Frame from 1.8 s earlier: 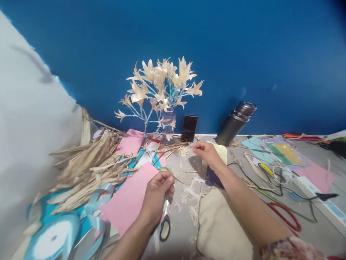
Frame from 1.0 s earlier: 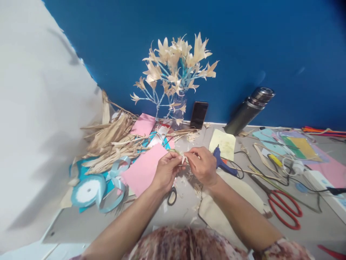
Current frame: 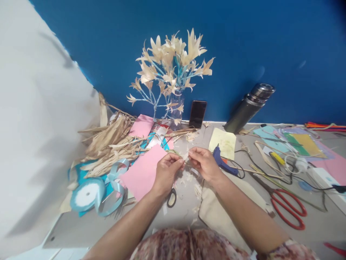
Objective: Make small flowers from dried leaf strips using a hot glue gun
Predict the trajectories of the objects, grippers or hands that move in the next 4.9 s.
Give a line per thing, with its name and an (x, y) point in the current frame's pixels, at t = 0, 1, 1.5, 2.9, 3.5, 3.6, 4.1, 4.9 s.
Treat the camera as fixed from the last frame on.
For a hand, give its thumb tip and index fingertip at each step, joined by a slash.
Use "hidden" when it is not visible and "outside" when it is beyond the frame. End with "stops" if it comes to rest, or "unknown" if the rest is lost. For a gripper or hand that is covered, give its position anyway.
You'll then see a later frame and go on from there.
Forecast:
right hand: (188, 153)/(190, 158) (189, 154)/(190, 158) (189, 153)/(190, 159) (191, 153)/(189, 155) (192, 155)/(193, 154) (193, 155)/(194, 153) (188, 156)/(192, 155) (195, 159)/(193, 158)

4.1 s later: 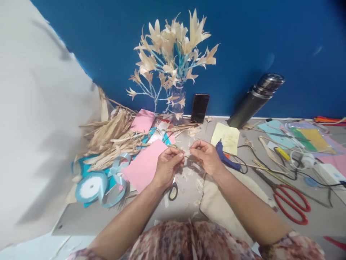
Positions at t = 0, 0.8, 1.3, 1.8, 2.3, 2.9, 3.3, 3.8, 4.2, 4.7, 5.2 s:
blue hot glue gun: (224, 156) (224, 156) (224, 156) (224, 156) (224, 156) (224, 156) (224, 156) (222, 153) (246, 141) (253, 143) (253, 148)
thin flower stem: (177, 149) (178, 149) (178, 149) (178, 148) (178, 149) (184, 155) (189, 153) (208, 144) (208, 143) (210, 132) (212, 133)
small dried leaf petal: (188, 153) (188, 157) (185, 156) (185, 156) (188, 154) (190, 152) (192, 145) (214, 138) (213, 140) (217, 129) (218, 130)
left hand: (185, 154)/(180, 155) (187, 157)/(180, 157) (186, 157)/(180, 158) (186, 156)/(180, 157) (181, 153)/(175, 154) (188, 151)/(181, 151) (194, 142)/(185, 143) (219, 136)/(211, 134) (215, 139)/(209, 136) (218, 127)/(210, 127) (220, 126)/(212, 127)
right hand: (190, 151)/(193, 150) (196, 153)/(194, 153) (188, 156)/(190, 153) (185, 158)/(189, 154) (192, 155)/(196, 152) (194, 152)/(197, 150) (216, 152)/(215, 152) (222, 159)/(223, 154) (240, 149)/(241, 140) (256, 149)/(240, 145) (252, 154)/(236, 148)

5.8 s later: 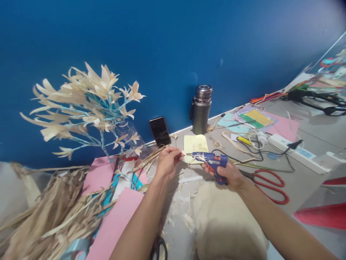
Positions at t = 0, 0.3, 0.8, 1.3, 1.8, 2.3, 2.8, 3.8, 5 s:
blue hot glue gun: (215, 162) (215, 162) (215, 161) (214, 161) (213, 161) (213, 161) (205, 160) (212, 167) (213, 166)
right hand: (216, 169)/(205, 165) (216, 169)/(205, 165) (216, 170)/(205, 165) (216, 170)/(205, 167) (214, 171)/(205, 168) (214, 170)/(206, 169) (203, 170)/(203, 169) (215, 182)/(206, 177) (215, 181)/(207, 176)

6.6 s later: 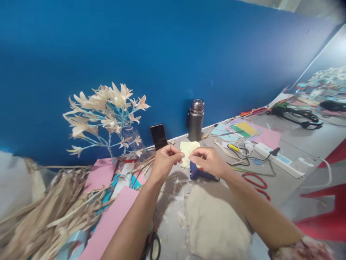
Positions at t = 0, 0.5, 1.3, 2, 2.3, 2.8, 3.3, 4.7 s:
left hand: (186, 154)/(180, 156) (188, 155)/(183, 156) (187, 155)/(184, 151) (189, 157)/(184, 155) (188, 156)/(184, 157) (187, 157)/(184, 158) (189, 159)/(185, 158) (184, 157)/(186, 161)
right hand: (191, 158)/(191, 162) (189, 159)/(190, 160) (186, 148)/(188, 151) (185, 150)/(187, 154) (186, 151)/(187, 154) (187, 151)/(187, 155) (187, 151)/(188, 155) (186, 153)/(189, 159)

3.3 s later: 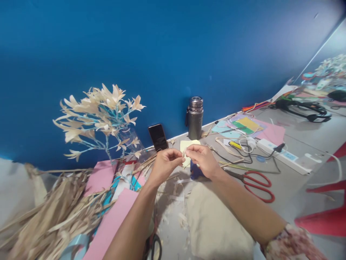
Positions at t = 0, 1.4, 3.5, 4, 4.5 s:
thin flower stem: (182, 157) (181, 159) (169, 181) (113, 217) (135, 188)
small dried leaf petal: (184, 154) (183, 156) (173, 169) (114, 204) (134, 179)
left hand: (187, 159)/(184, 159) (183, 158)/(185, 162) (173, 182)/(168, 179) (120, 215)/(117, 219) (138, 184)/(136, 190)

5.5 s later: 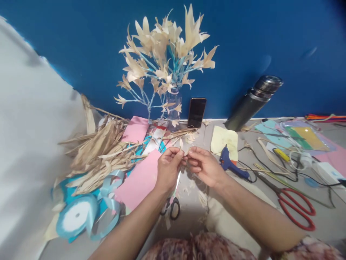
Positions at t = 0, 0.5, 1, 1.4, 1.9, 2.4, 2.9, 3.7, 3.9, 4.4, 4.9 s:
blue hot glue gun: (229, 162) (229, 162) (229, 162) (229, 162) (229, 162) (228, 161) (228, 160) (275, 150) (259, 152) (250, 153) (252, 153)
thin flower stem: (180, 154) (181, 156) (180, 156) (181, 155) (182, 156) (180, 154) (214, 141) (213, 139) (215, 137) (219, 139) (219, 140)
small dried leaf petal: (181, 144) (181, 147) (180, 146) (181, 146) (184, 147) (181, 145) (218, 134) (217, 133) (218, 131) (222, 133) (222, 133)
small dried leaf petal: (186, 153) (187, 157) (185, 156) (186, 158) (188, 160) (184, 156) (217, 143) (218, 141) (219, 139) (223, 140) (223, 140)
left hand: (185, 152)/(181, 152) (186, 155)/(180, 155) (184, 153)/(179, 154) (185, 154)/(179, 155) (186, 156)/(180, 157) (183, 153)/(180, 154) (220, 137)/(216, 136) (220, 134)/(214, 134) (222, 133)/(214, 134) (226, 138)/(217, 136) (225, 138)/(217, 136)
right hand: (187, 153)/(190, 154) (190, 155)/(192, 157) (189, 155)/(190, 158) (195, 150)/(190, 158) (193, 151)/(192, 159) (215, 155)/(215, 155) (230, 168)/(233, 161) (282, 154)/(260, 153) (260, 157)/(248, 159) (249, 161)/(239, 159) (251, 160)/(240, 159)

